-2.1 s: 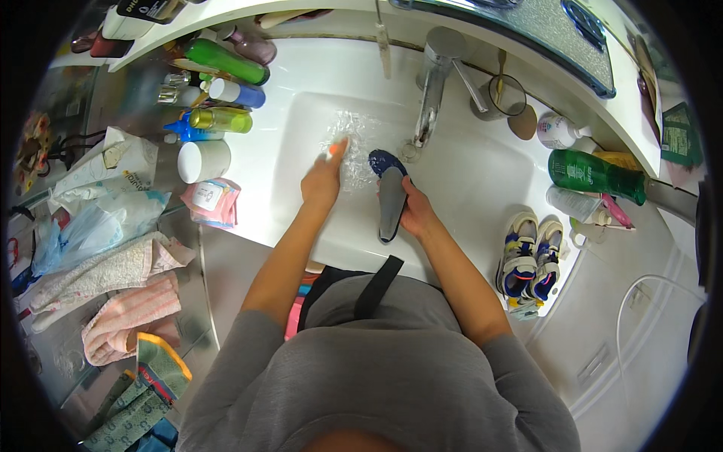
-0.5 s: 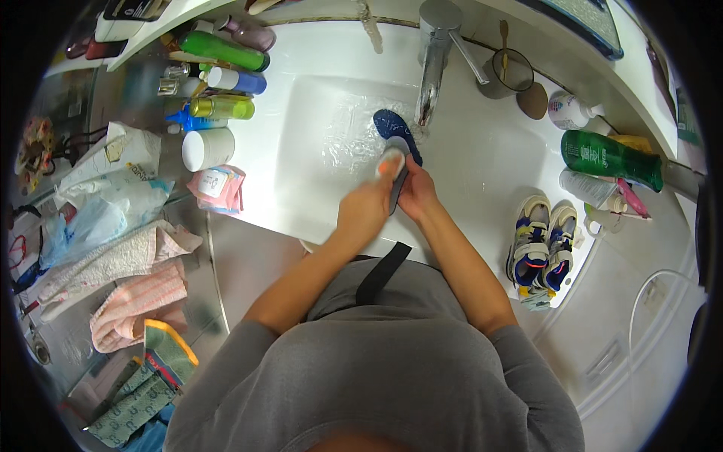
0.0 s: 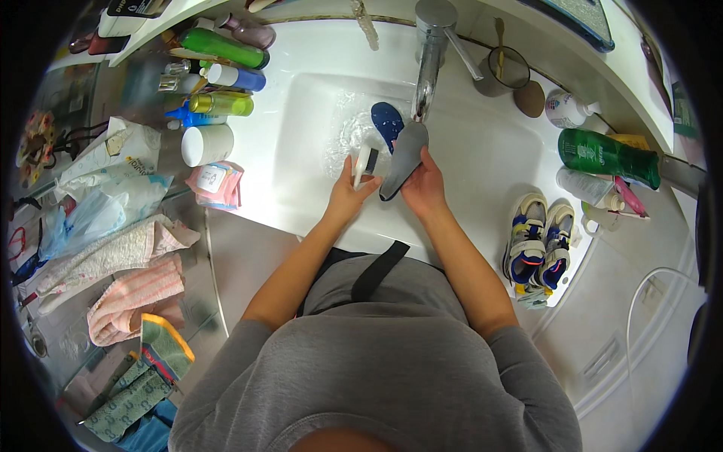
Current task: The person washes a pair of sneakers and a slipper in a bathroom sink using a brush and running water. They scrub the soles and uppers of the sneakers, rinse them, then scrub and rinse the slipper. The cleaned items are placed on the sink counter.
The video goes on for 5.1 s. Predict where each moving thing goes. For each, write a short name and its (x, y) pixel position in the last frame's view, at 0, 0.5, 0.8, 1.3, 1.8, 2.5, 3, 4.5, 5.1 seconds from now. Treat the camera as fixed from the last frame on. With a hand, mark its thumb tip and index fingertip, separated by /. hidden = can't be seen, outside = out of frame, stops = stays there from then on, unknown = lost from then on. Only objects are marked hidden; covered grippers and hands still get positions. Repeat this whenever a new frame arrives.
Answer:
white and orange scrub brush: (364, 165) (371, 134) (390, 125) (414, 169) (417, 189) (413, 168) (414, 168) (355, 146) (370, 148)
gray insole with blue underside: (403, 160) (402, 178) (394, 183) (411, 179) (405, 177) (400, 173) (425, 157) (469, 134) (469, 134)
gray insole with blue underside: (387, 123) (387, 123) (387, 123) (387, 123) (387, 123) (387, 123) (387, 123) (372, 128) (406, 146)
left hand: (377, 178)/(354, 151) (386, 165)/(383, 136) (395, 139)/(389, 109) (409, 188)/(414, 161) (414, 205)/(421, 176) (409, 186)/(413, 158) (407, 186)/(417, 158) (365, 160)/(348, 142) (384, 154)/(373, 140)
right hand: (425, 147)/(407, 140) (439, 154)/(410, 148) (418, 153)/(386, 156) (430, 158)/(410, 155) (448, 153)/(416, 147) (446, 150)/(408, 144) (433, 155)/(413, 142) (369, 166)/(375, 149) (400, 154)/(391, 150)

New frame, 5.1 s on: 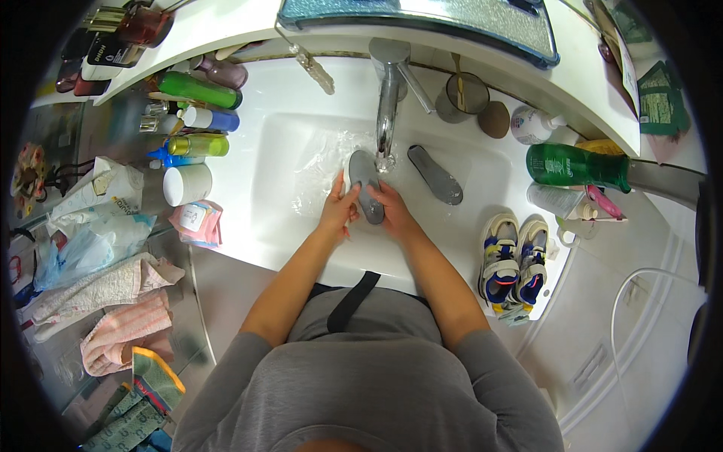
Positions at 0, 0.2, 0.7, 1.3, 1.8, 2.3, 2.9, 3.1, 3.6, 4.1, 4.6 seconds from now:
white and orange scrub brush: (342, 182) (337, 179) (359, 189) (356, 185) (349, 192) (360, 184) (361, 182) (369, 201) (367, 194) (356, 194) (359, 184)
gray insole with blue underside: (366, 185) (372, 186) (363, 176) (357, 190) (357, 196) (361, 197) (364, 198) (367, 206) (367, 197) (370, 197) (363, 202)
left hand: (356, 187)/(346, 174) (346, 200)/(337, 177) (361, 212)/(359, 188) (354, 200)/(353, 178) (353, 204)/(343, 182) (357, 199)/(357, 182) (362, 201)/(361, 181) (366, 211)/(366, 191) (366, 214)/(365, 190) (349, 209)/(347, 185) (354, 199)/(352, 177)
right hand: (371, 187)/(363, 182) (377, 184)/(362, 185) (393, 174)/(358, 178) (384, 177)/(358, 183) (379, 189)/(361, 193) (382, 177)/(355, 178) (395, 177)/(365, 177) (391, 177)/(364, 179) (384, 174)/(363, 175) (382, 182)/(371, 180) (379, 190)/(361, 189)

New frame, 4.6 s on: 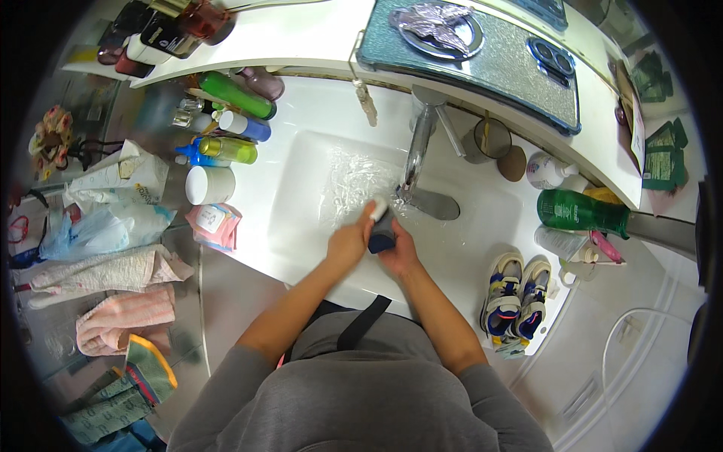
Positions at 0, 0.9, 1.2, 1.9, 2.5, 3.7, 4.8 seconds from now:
white and orange scrub brush: (376, 210) (344, 213) (357, 233) (424, 237) (401, 235) (359, 222) (412, 218)
gray insole with blue underside: (430, 203) (430, 203) (430, 203) (430, 203) (430, 203) (430, 203) (432, 230)
gray insole with blue underside: (383, 229) (401, 234) (428, 224) (414, 222) (406, 230) (404, 222) (416, 237)
left hand: (370, 224)/(370, 203) (345, 227)/(333, 206) (355, 249)/(343, 221) (408, 255)/(416, 227) (393, 255)/(405, 232) (356, 242)/(353, 214) (403, 235)/(416, 216)
right hand: (393, 218)/(376, 215) (401, 223)/(399, 221) (439, 223)/(437, 220) (438, 230)/(443, 223) (426, 241)/(422, 237) (432, 220)/(428, 213) (442, 239)/(448, 233)

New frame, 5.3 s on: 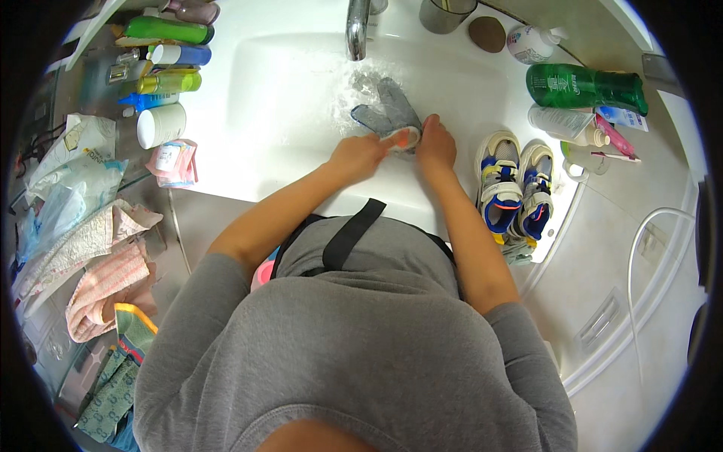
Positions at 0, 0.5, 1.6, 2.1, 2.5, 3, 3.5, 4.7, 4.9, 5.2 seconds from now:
white and orange scrub brush: (399, 139) (303, 111) (316, 111) (377, 110) (350, 102) (361, 97) (386, 118) (356, 104) (329, 97) (290, 92)
gray insole with blue underside: (398, 105) (358, 117) (330, 97) (373, 96) (385, 96) (393, 106) (381, 98) (398, 119) (398, 110) (375, 111)
gray insole with blue underside: (377, 124) (398, 132) (384, 110) (392, 115) (378, 118) (377, 125) (372, 124) (373, 129) stops
left hand: (381, 144)/(397, 121) (313, 129)/(295, 115) (329, 129)/(313, 115) (363, 130)/(369, 98) (346, 126)/(349, 94) (359, 123)/(359, 90) (364, 130)/(370, 96) (347, 121)/(350, 91) (320, 120)/(317, 88) (289, 128)/(269, 92)
right hand: (421, 138)/(429, 128) (408, 102)/(402, 91) (396, 84)/(403, 78) (416, 112)/(424, 116) (408, 117)/(417, 122) (405, 119)/(412, 125) (402, 123)/(409, 129) (403, 125)/(410, 130) (404, 122)/(413, 126) (399, 122)/(406, 119)

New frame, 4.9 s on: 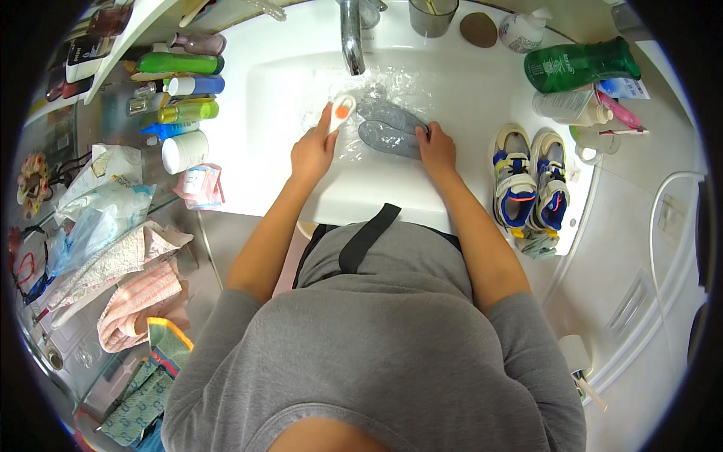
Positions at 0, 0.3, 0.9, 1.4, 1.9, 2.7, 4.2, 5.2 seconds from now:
white and orange scrub brush: (340, 113) (297, 114) (226, 142) (213, 155) (291, 110) stops
gray insole with blue underside: (395, 116) (388, 109) (385, 120) (395, 107) (322, 126) (314, 121) (316, 150) (357, 138)
gray insole with blue underside: (391, 139) (392, 139) (392, 135) (400, 132) (334, 125) (315, 139) (313, 155) (352, 148)
left hand: (334, 136)/(328, 106) (304, 147)/(280, 115) (238, 155)/(242, 148) (244, 157)/(225, 145) (282, 118)/(339, 88) (278, 127)/(331, 104) (281, 99)/(294, 120) (279, 78)/(236, 45)
right hand: (416, 129)/(426, 132) (410, 129)/(416, 125) (414, 109)/(421, 109) (435, 104)/(442, 107) (372, 130)/(376, 129) (329, 136)/(341, 132) (317, 154)/(330, 155) (363, 130)/(335, 96)

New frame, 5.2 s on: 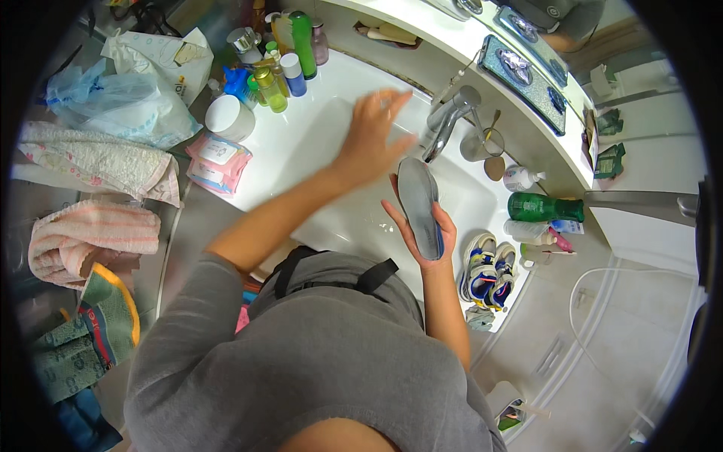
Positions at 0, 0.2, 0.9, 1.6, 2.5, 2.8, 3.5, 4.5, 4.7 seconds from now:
gray insole with blue underside: (426, 205) (432, 209) (461, 229) (449, 222) (419, 227) (420, 228) (418, 236) (404, 232) (402, 235)
gray insole with blue underside: (418, 209) (424, 214) (454, 234) (442, 225) (411, 220) (412, 219) (408, 228) (395, 218) (393, 218)
pale yellow soap bar: (394, 34) hidden hidden hidden (420, 174) (420, 166) (420, 183) (405, 186) (404, 179)
left hand: (410, 136)/(410, 95) (407, 73)/(410, 49) (406, 32)/(413, 25) (360, 192)/(366, 188) (422, 168)/(408, 158) (421, 171)/(408, 157) (419, 179)/(401, 165) (401, 181)/(387, 164) (402, 181)/(387, 163)
right hand: (440, 202)/(421, 169) (450, 208)/(427, 173) (480, 229)/(464, 202) (467, 220)/(452, 191) (428, 205)/(416, 190) (434, 202)/(417, 191) (431, 204)/(410, 195) (417, 200)/(396, 193) (416, 201)/(396, 193)

